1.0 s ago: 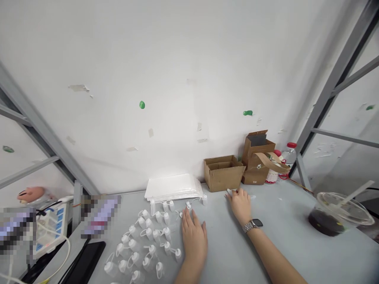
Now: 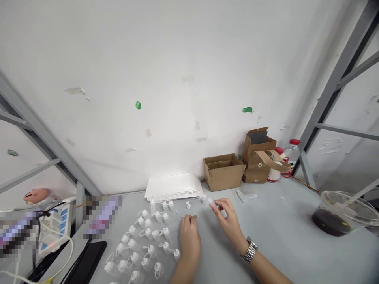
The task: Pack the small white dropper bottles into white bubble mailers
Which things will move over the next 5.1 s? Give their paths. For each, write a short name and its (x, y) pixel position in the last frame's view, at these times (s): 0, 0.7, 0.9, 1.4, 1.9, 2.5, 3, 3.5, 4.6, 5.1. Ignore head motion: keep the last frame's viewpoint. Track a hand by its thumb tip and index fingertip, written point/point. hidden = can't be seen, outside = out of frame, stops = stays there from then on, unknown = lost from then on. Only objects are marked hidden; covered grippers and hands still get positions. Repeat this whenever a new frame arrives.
small translucent dropper bottle: (213, 204) (204, 215) (202, 214) (205, 209) (202, 217) (202, 216) (201, 216) (203, 215) (203, 218) (202, 221)
white cap with tether strap: (181, 216) (194, 213) (197, 213) (192, 209) (195, 211) stops
left hand: (193, 223)/(198, 216) (196, 214)/(192, 210) (199, 214)/(195, 210) (195, 214)/(191, 209) (193, 215)/(191, 211) (193, 212)/(190, 210) (196, 213)/(197, 211) (196, 214)/(197, 207) (198, 214)/(201, 210) (197, 214)/(200, 210)
right hand: (213, 205)/(212, 205) (204, 214)/(201, 216) (204, 215)/(201, 217) (208, 212)/(206, 210) (203, 221)/(201, 218) (205, 222)/(201, 214) (206, 221)/(200, 212) (205, 220)/(204, 217) (206, 221)/(202, 216) (206, 223)/(200, 216)

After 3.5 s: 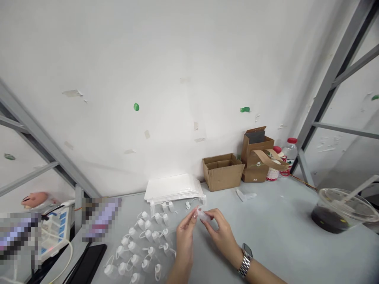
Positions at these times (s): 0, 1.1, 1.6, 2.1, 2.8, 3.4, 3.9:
right hand: (205, 220)/(204, 217) (206, 221)/(202, 216) (206, 223)/(199, 216) (203, 220)/(201, 216) (207, 221)/(200, 216) (202, 218)/(198, 223) (204, 223)/(200, 219)

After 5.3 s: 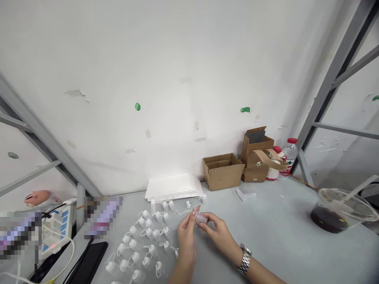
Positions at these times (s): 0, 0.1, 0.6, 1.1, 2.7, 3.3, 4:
right hand: (199, 222)/(198, 221) (199, 223)/(198, 222) (200, 223)/(197, 228) (203, 219)/(202, 230) (202, 220)/(203, 230) (205, 214)/(199, 227) (203, 216)/(200, 229)

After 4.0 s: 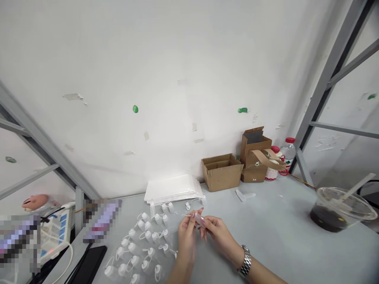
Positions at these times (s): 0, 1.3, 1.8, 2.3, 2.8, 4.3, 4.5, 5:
left hand: (195, 213)/(199, 212) (196, 214)/(202, 212) (198, 215)/(201, 209) (197, 215)/(199, 210) (195, 213)/(201, 210) (202, 218)/(202, 212) (200, 217)/(199, 210) (197, 217)/(198, 213)

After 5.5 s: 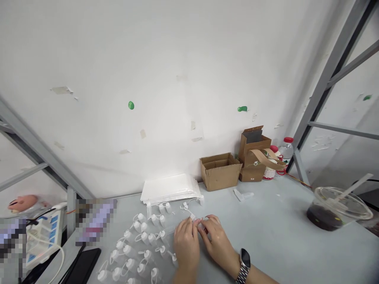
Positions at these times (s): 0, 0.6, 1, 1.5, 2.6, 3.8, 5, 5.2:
small translucent dropper bottle: (197, 222) (198, 221) (199, 220) (202, 213) (203, 214) (200, 225) stops
white cap with tether strap: (192, 216) (193, 216) (194, 214) hidden (186, 215) (191, 218) (190, 222) (189, 223)
left hand: (194, 222)/(196, 220) (198, 220)/(196, 218) (198, 218)/(196, 216) (184, 221)/(182, 214) (183, 212)/(185, 216) (192, 217)/(190, 213) (191, 221)/(189, 218) (190, 220)/(187, 218)
right hand: (202, 227)/(198, 227) (203, 227)/(196, 225) (204, 226)/(198, 221) (206, 220)/(202, 215) (206, 216)/(202, 219) (201, 227)/(201, 228) (203, 220)/(198, 240) (199, 232)/(196, 230)

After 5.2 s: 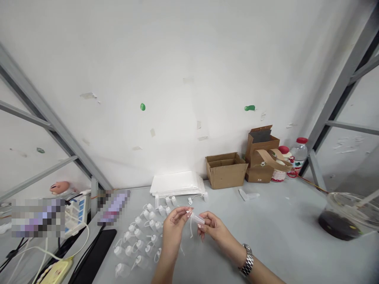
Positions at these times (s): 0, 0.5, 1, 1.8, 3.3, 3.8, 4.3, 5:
white cap with tether strap: (191, 215) (193, 210) (193, 209) (192, 215) (191, 222) (191, 221) (191, 223) (192, 218)
left hand: (191, 212)/(189, 210) (196, 221)/(197, 228) (189, 213)/(188, 209) (192, 215)/(194, 215) (182, 210)/(184, 201) (183, 211)/(186, 202) (185, 212)/(189, 204) (181, 210)/(188, 208)
right hand: (200, 223)/(198, 222) (203, 219)/(201, 216) (201, 219)/(201, 221) (202, 218)/(200, 232) (202, 216)/(201, 233) (202, 216)/(202, 233) (200, 221)/(203, 234) (202, 217)/(201, 230)

